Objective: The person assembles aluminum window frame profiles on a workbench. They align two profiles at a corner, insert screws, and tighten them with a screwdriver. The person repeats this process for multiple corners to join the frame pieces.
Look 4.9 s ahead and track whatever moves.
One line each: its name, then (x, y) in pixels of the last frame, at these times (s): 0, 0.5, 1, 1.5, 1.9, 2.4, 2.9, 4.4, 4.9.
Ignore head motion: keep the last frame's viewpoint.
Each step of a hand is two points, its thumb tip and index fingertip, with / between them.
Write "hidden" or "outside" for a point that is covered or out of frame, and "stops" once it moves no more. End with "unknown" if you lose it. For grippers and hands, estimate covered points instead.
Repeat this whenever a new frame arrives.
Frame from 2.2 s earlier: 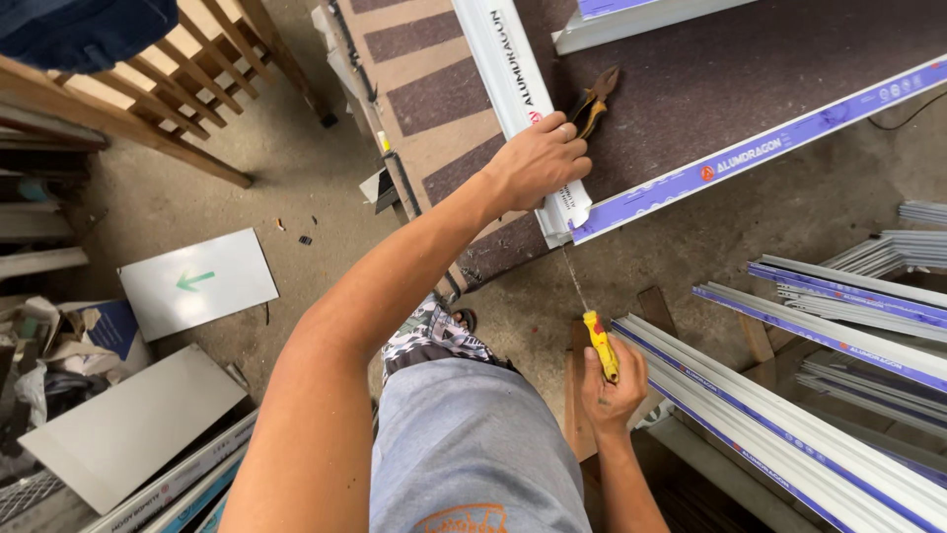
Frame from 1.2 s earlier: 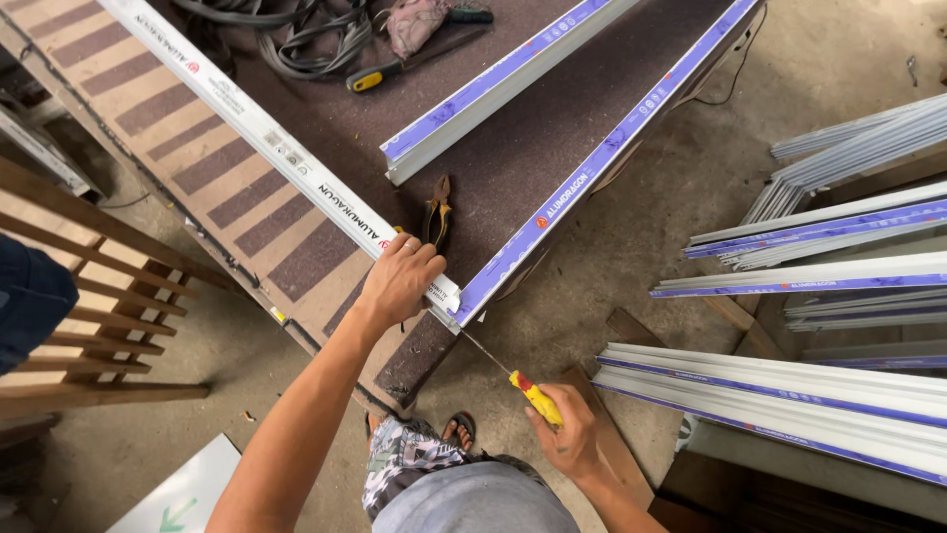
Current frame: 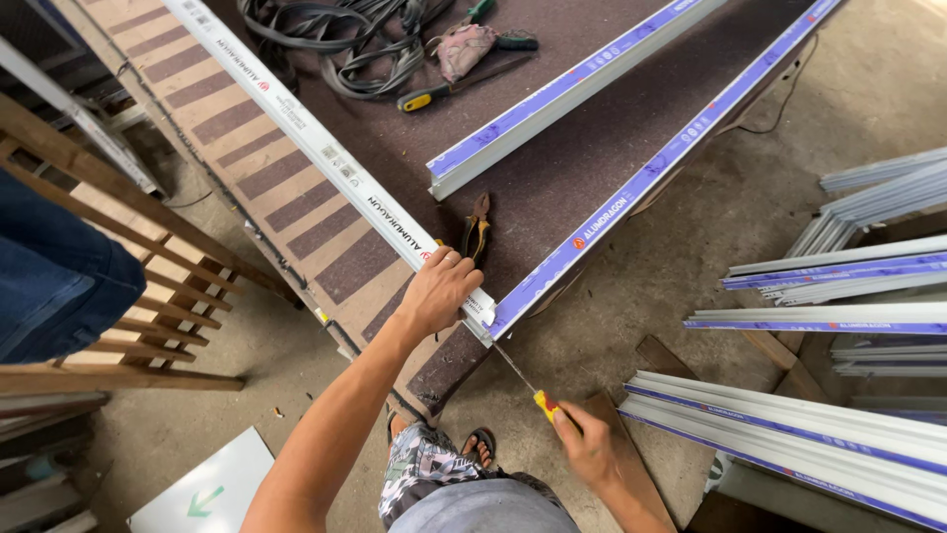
white aluminum frame profile: (318, 148) (344, 178) (380, 222) (401, 230) (403, 236) (402, 233) (391, 219) (298, 135) (296, 131)
right hand: (552, 416)/(549, 410) (553, 421)/(547, 420) (547, 428)/(542, 426) (551, 421)/(552, 414) (565, 426)/(571, 410) (552, 436)/(570, 412) (557, 439)/(562, 419) (545, 408)/(561, 384) (569, 412)/(573, 396)

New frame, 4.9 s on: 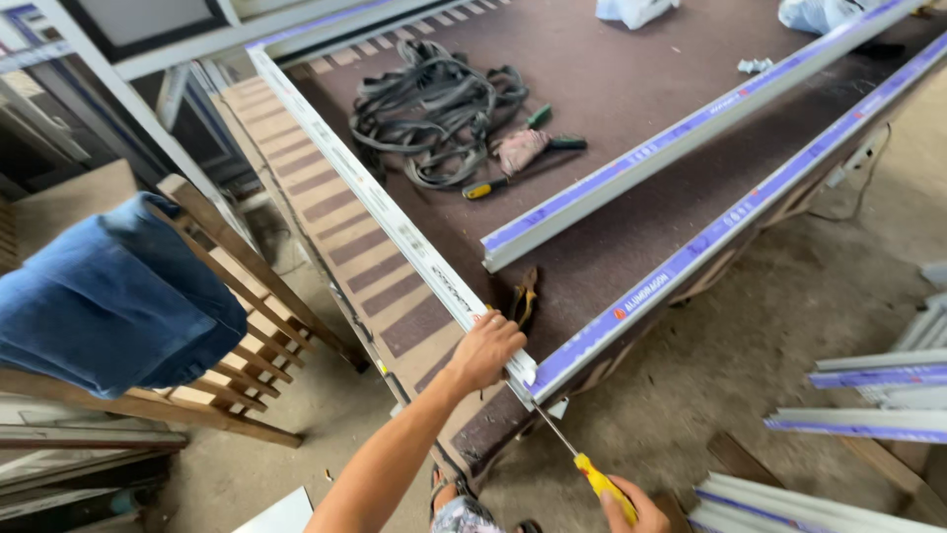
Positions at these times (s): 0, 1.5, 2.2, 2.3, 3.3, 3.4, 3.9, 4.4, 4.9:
yellow-handled screwdriver: (592, 472) (567, 473) (549, 480) (556, 478) (564, 474) stops
white aluminum frame profile: (382, 210) (431, 321) (433, 320) (431, 321) (430, 321) (425, 323) stops
left hand: (505, 370)/(516, 350) (525, 338)/(528, 335) (526, 340)/(532, 332) (524, 342)/(530, 333) (525, 337)/(527, 334) (523, 337)/(525, 335) (519, 344)/(525, 336) (521, 343)/(526, 337) (518, 350)/(524, 339)
right hand: (607, 492)/(613, 477) (595, 494)/(605, 477) (591, 485)/(571, 500) (594, 484)/(580, 485) (598, 484)/(589, 482) (596, 487)/(587, 482) (605, 473)/(587, 482) (608, 470)/(587, 479) (593, 474)/(583, 479)

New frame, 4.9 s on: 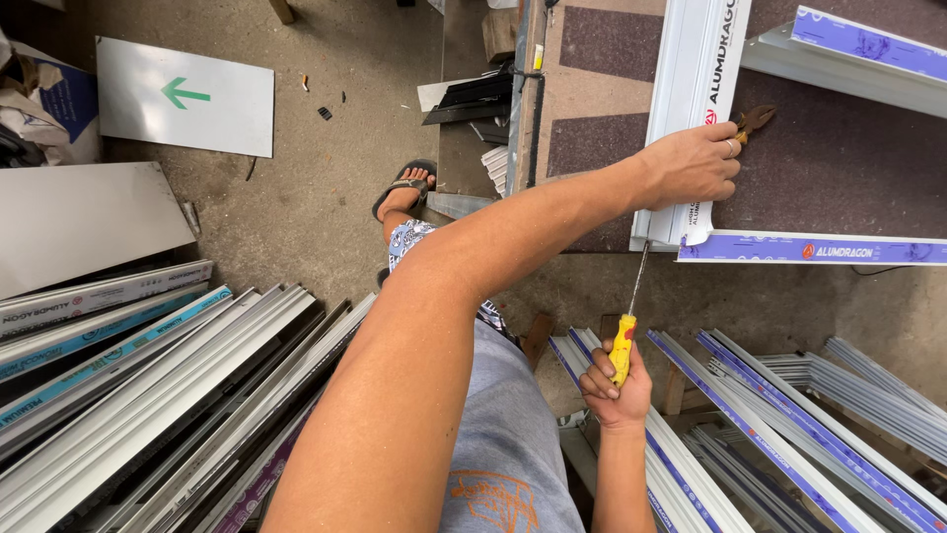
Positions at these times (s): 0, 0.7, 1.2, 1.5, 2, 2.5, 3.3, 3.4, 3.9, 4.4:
yellow-handled screwdriver: (623, 338) (635, 344) (632, 339) (629, 348) (592, 324) (658, 202) stops
white aluminum frame profile: (695, 83) (695, 94) (758, 56) outside outside outside outside outside outside outside
left hand: (681, 193)/(701, 189) (692, 195)/(703, 193) (694, 195)/(702, 187) (678, 204)/(701, 205) (616, 234)/(609, 222) (595, 211)/(601, 152) (724, 111)/(721, 53) (715, 92)/(712, 1) (657, 47)/outside (652, 67)/outside
right hand: (632, 348)/(613, 340) (638, 355)/(634, 338) (601, 361)/(611, 351) (608, 372)/(605, 354) (569, 347)/(585, 321) (550, 299)/(562, 279) (534, 330)/(538, 324) (545, 337)/(549, 331) (630, 375)/(639, 366) (776, 334)/(804, 321)

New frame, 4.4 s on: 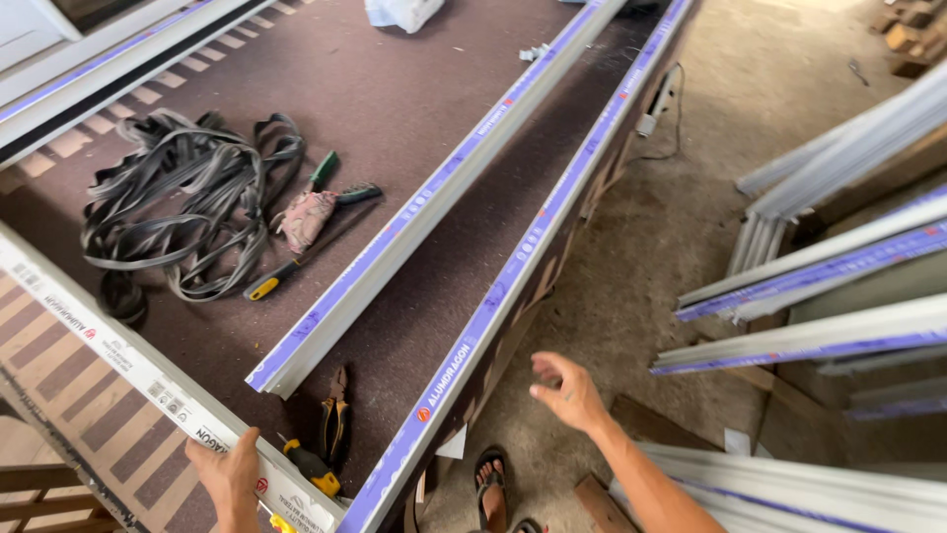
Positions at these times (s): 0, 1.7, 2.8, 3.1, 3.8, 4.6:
white aluminum frame profile: (126, 363) outside (10, 322) (49, 332) outside outside
aluminum frame profile with purple film: (533, 240) (539, 252) (567, 200) (550, 260) (517, 337) (526, 300)
pliers with black and yellow handles: (334, 415) (334, 415) (334, 415) (334, 415) (334, 415) (360, 385)
left hand: (253, 432)/(201, 434) (232, 457)/(170, 458) (245, 450)/(193, 455) (239, 454)/(185, 463) (335, 469)/(303, 428) (373, 427)/(352, 374)
right hand: (535, 390)/(538, 356) (508, 306)/(498, 286) (496, 282)/(503, 282) (500, 297)/(519, 254) (502, 295)/(506, 297) (499, 293)/(502, 292)

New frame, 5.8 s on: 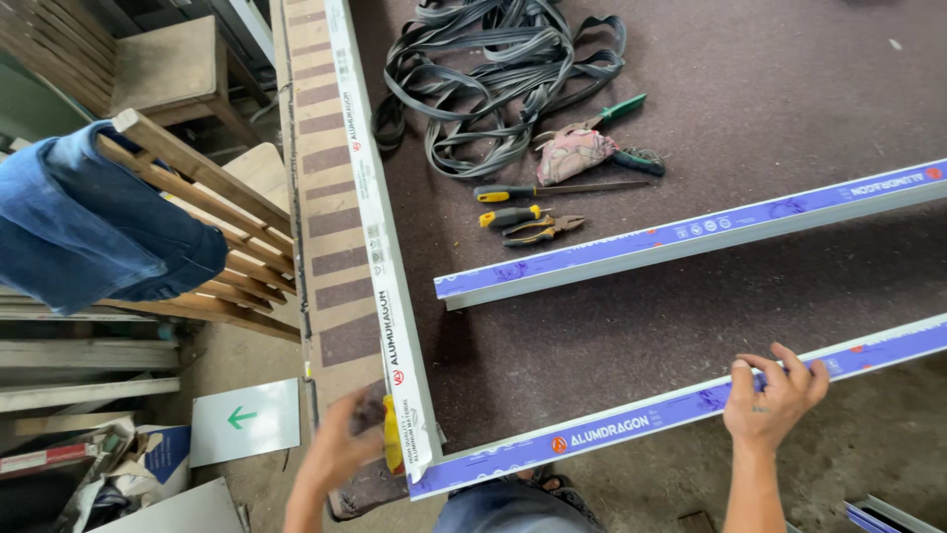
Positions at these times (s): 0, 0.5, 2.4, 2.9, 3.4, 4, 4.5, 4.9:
yellow-handled screwdriver: (391, 423) (357, 415) (516, 207) stops
aluminum frame profile with purple film: (703, 401) (692, 397) outside outside outside outside stops
left hand: (383, 424)/(363, 372) (356, 438)/(344, 393) unknown
right hand: (741, 364)/(741, 366) (737, 364)/(736, 365) (738, 363)/(741, 364) (726, 355)/(727, 358) (703, 364)/(719, 355) (707, 367)/(724, 357) stops

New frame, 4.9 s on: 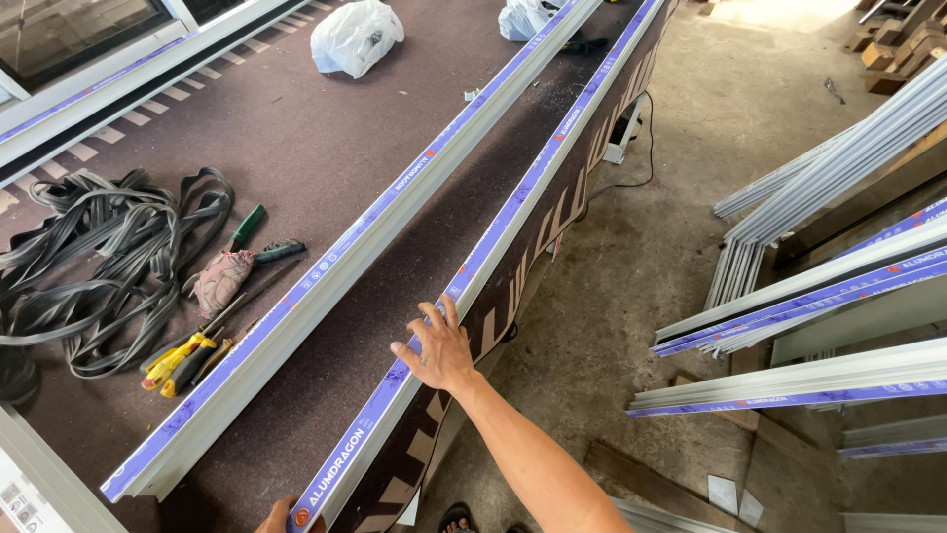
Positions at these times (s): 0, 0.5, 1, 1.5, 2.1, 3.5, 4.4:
aluminum frame profile with purple film: (499, 225) (501, 225) (496, 253) (494, 242) (495, 239) (490, 246) (487, 249)
left hand: (319, 501)/(297, 483) (316, 517)/(295, 496) (331, 519)/(308, 498) (324, 531)/(300, 501) stops

